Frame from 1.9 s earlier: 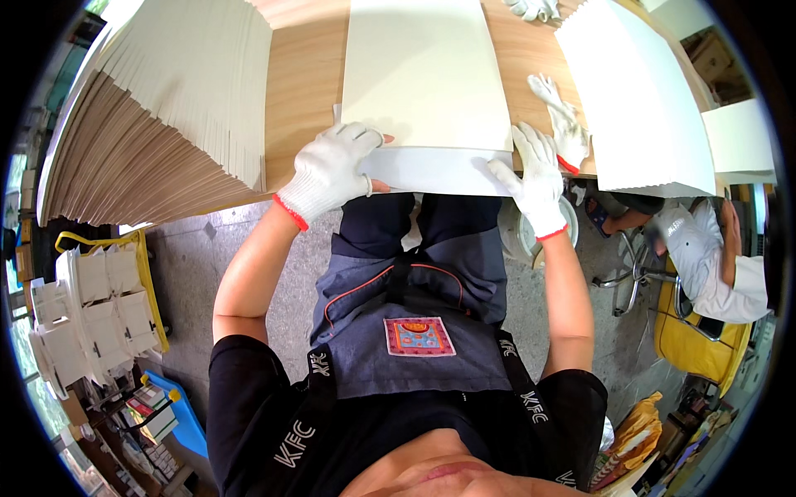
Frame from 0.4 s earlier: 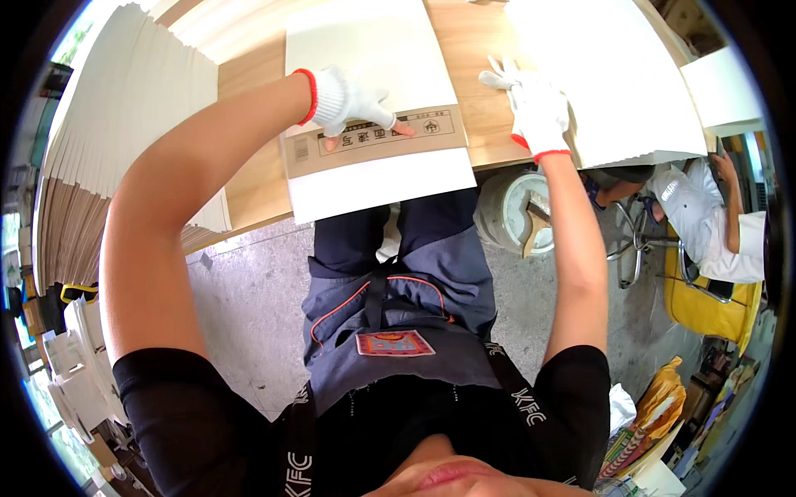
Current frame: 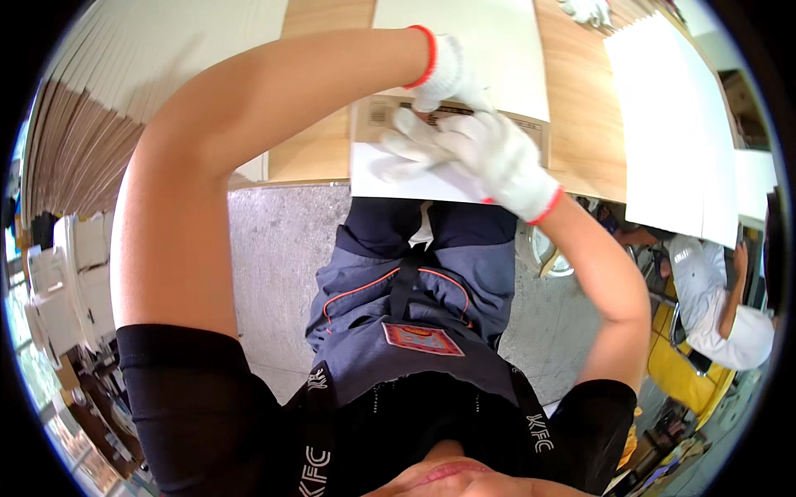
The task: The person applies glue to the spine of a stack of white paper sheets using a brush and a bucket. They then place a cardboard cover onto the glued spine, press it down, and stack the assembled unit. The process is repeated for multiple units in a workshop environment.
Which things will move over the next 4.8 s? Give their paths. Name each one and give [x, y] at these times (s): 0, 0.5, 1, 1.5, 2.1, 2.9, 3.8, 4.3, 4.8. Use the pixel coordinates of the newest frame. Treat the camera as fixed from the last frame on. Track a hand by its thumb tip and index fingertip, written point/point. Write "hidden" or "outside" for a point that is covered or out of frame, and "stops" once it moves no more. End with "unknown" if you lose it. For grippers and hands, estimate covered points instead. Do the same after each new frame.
white paper pad: [466, 43] [466, 43] [466, 43] [467, 37] [472, 9] hidden hidden hidden hidden
brown printed cover strip with white backing: [450, 129] [450, 129] [450, 129] [448, 111] [474, 83] [95, 55] hidden hidden hidden
loose white glove with red cuff: [429, 149] [335, 143] [590, 121] [606, 135] stops
left hand: [418, 107]/[486, 127] [409, 99]/[488, 130] [448, 128]/[484, 130] [356, 113]/[368, 113] [359, 65]/[325, 40] [36, 157]/[47, 140] [593, 164]/[662, 160] [711, 163]/[692, 139] [697, 140]/[695, 134]
right hand: [458, 146]/[447, 135] [368, 142]/[363, 128] [595, 134]/[590, 118] [537, 137]/[531, 113] [584, 53]/[564, 39] unknown

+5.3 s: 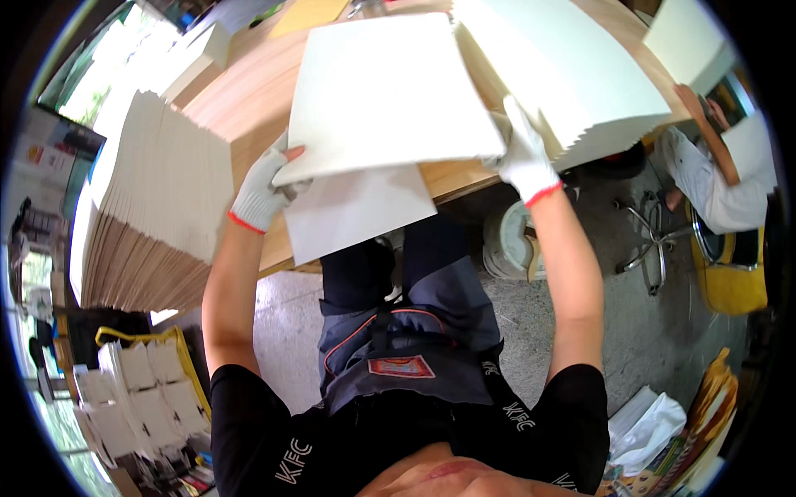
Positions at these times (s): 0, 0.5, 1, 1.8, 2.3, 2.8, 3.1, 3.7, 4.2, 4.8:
white paper pad: [383, 93] [343, 149] [330, 147] [329, 136] stops
brown printed cover strip with white backing: [358, 211] [358, 211] [358, 211] [358, 211] [358, 211] [358, 211] [366, 222] [354, 188] [349, 193] [347, 189]
loose white glove with red cuff: [485, 125] [485, 125] [485, 125] [485, 125] [485, 125] [485, 125] [485, 125] [485, 125] [485, 125] [463, 118]
left hand: [302, 147]/[313, 131] [302, 210]/[286, 199] [313, 252]/[290, 225] [310, 254]/[291, 225] [313, 248]/[291, 221] [319, 252]/[297, 214] [335, 258]/[324, 209] [322, 205]/[313, 200] [317, 213]/[315, 186] [319, 207]/[376, 187]
right hand: [483, 111]/[461, 120] [410, 141]/[420, 136] [420, 199]/[434, 156] [419, 200]/[433, 157] [419, 198]/[434, 152] [418, 198]/[433, 153] [419, 193]/[434, 151] [376, 176]/[397, 152] [379, 172]/[396, 163] [460, 121]/[453, 108]

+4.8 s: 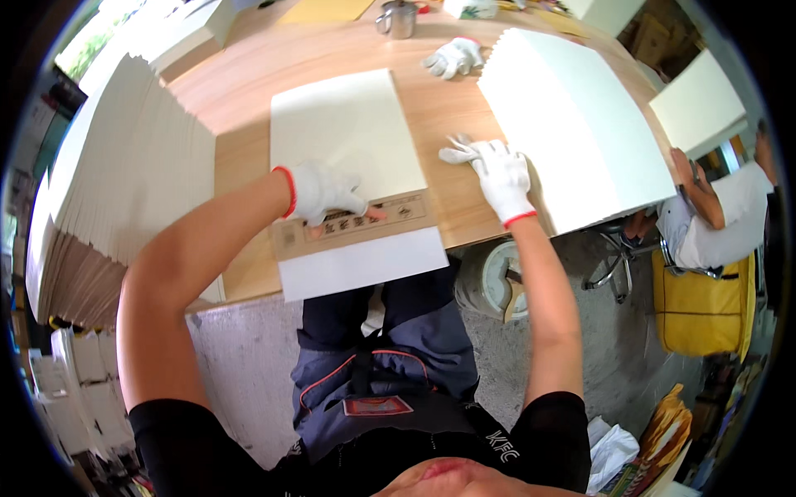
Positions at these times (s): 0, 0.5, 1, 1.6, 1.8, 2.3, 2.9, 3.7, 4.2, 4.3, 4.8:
white paper pad: [345, 143] [345, 143] [345, 143] [345, 143] [340, 148] [338, 134] [193, 38] [64, 159] [33, 226] stops
brown printed cover strip with white backing: [354, 222] [343, 227] [343, 227] [343, 227] [348, 228] [353, 196] [195, 195] [73, 190] hidden hidden hidden
loose white glove with red cuff: [483, 162] [282, 265] [350, 253] [505, 188] stops
left hand: [311, 230]/[378, 218] [332, 220]/[393, 217] [324, 223]/[385, 220] [340, 272]/[348, 249] [295, 256]/[303, 251] [292, 204]/[299, 204] [102, 262]/[98, 210] [40, 268]/[45, 257] [314, 235]/[334, 176] [464, 225]/[515, 170] [560, 184]/[583, 171]
right hand: [477, 163]/[473, 148] [300, 254]/[287, 243] [366, 245]/[356, 240] [425, 222]/[402, 204] [440, 220]/[408, 205] [426, 131]/[424, 138] [386, 29]/[380, 14] [110, 102]/[125, 96] [301, 240]/[310, 224] [362, 255]/[369, 240] [453, 297]/[447, 296]

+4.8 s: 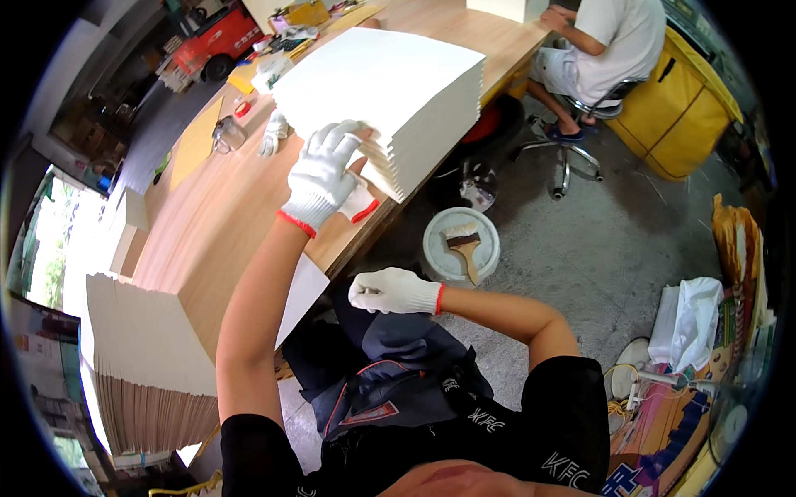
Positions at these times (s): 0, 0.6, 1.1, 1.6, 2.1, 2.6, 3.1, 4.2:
white paper pad: [379, 77] [363, 67] [249, 235] [249, 264] [237, 271] [230, 267] stops
brown printed cover strip with white backing: [302, 288] [302, 288] [302, 288] [302, 288] [302, 288] [302, 288] [302, 288] [290, 315]
left hand: [361, 162]/[368, 136] [345, 93]/[350, 91] [214, 284]/[215, 266] [242, 323]/[225, 320] [271, 355]/[249, 344] [270, 356]/[248, 344] [269, 356]/[248, 345] [283, 351]/[259, 325]
right hand: [357, 302]/[361, 304] [375, 292]/[378, 298] [309, 177]/[306, 207] [295, 235]/[302, 217] [322, 276]/[316, 235] stops

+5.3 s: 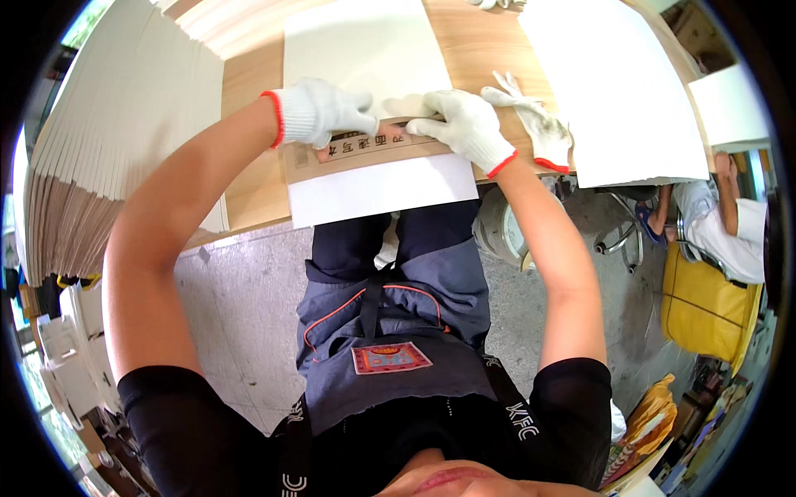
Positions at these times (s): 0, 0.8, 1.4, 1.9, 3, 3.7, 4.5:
white paper pad: [363, 65] [363, 65] [363, 65] [363, 65] [360, 67] [296, 30] hidden
brown printed cover strip with white backing: [371, 144] [363, 146] [363, 146] [363, 146] [371, 139] [333, 121] [54, 153]
loose white glove with red cuff: [535, 122] [316, 172] [314, 181] [354, 185] [544, 136] stops
left hand: [317, 152]/[377, 126] [347, 127]/[405, 137] [336, 130]/[406, 137] [323, 147]/[392, 138] [290, 156]/[302, 151] [232, 128]/[237, 98] [32, 229]/[42, 219]
right hand: [413, 125]/[435, 119] [316, 179]/[307, 170] [324, 176]/[298, 159] [363, 171]/[344, 149] [461, 149]/[444, 129] [479, 39]/[450, 27] [101, 40]/[126, 31]

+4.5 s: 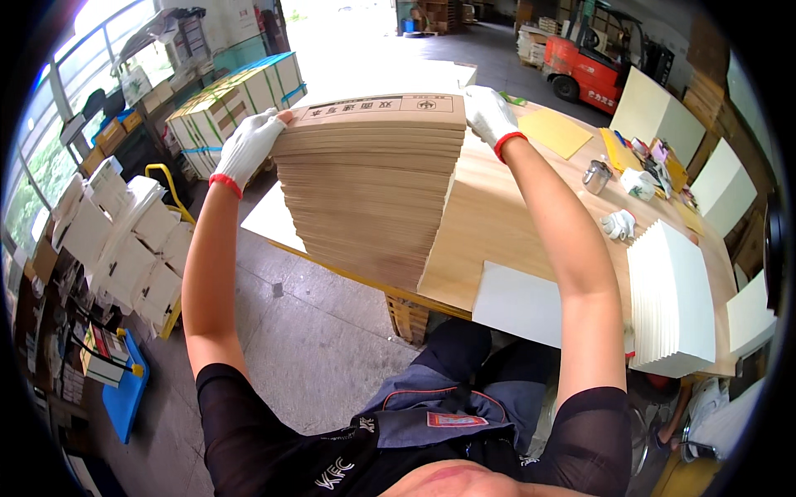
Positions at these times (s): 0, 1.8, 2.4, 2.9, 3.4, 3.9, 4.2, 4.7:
white paper pad: [379, 84] [554, 184] stops
wooden-handled glue brush: hidden [614, 400] [676, 375] [680, 388] [669, 378] [671, 386] [640, 369] [663, 371]
left hand: [288, 113]/[282, 120] [650, 316]/[656, 303] [650, 325]/[661, 308] [649, 324]/[660, 308] [647, 321]/[663, 316] [644, 313]/[662, 314] stops
right hand: [455, 96]/[459, 107] [600, 411]/[608, 407] [666, 397]/[674, 390] [666, 398]/[673, 394] [652, 390]/[662, 384] [649, 404]/[659, 396] [617, 390]/[636, 382] [641, 393]/[652, 386]

